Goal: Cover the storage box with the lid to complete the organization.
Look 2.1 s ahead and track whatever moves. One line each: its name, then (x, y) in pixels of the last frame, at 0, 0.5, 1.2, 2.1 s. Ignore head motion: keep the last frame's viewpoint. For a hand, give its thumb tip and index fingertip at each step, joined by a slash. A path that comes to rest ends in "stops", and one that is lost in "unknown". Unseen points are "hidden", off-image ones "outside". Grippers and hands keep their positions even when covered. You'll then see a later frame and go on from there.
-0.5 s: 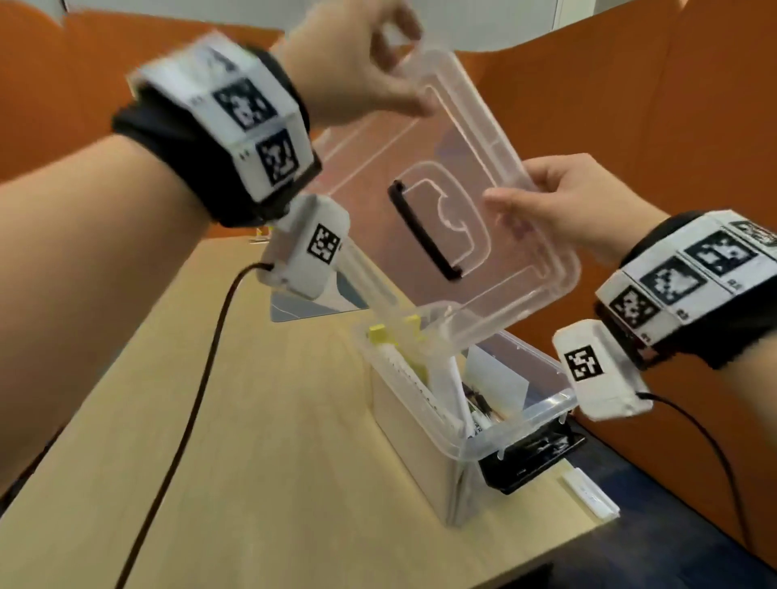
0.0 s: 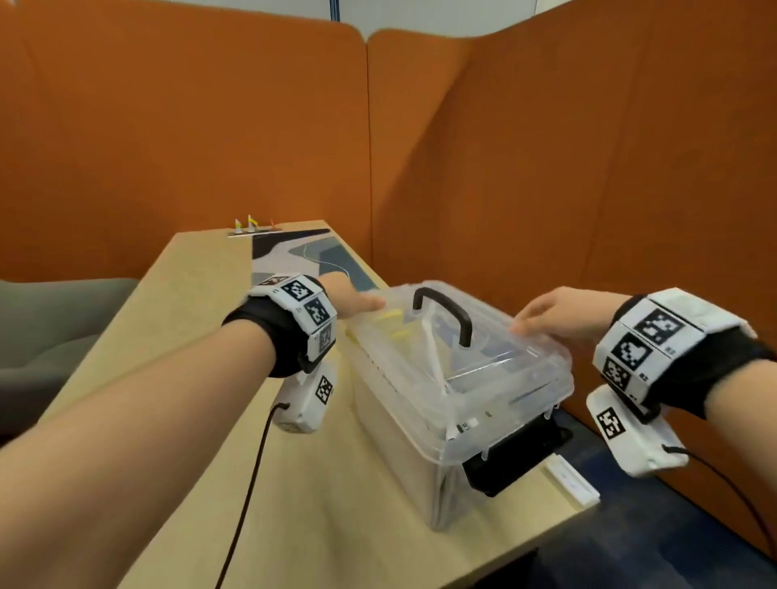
clear plastic lid with black handle: (452, 355) (424, 362) (274, 349) (269, 353)
clear plastic storage box: (447, 427) (423, 431) (266, 424) (249, 424)
left hand: (388, 296)/(348, 296) (358, 335)/(327, 342) (181, 371)/(124, 399) (199, 371)/(164, 375)
right hand: (503, 322)/(511, 327) (493, 375)/(525, 402) (350, 338)/(359, 336) (308, 350)/(352, 335)

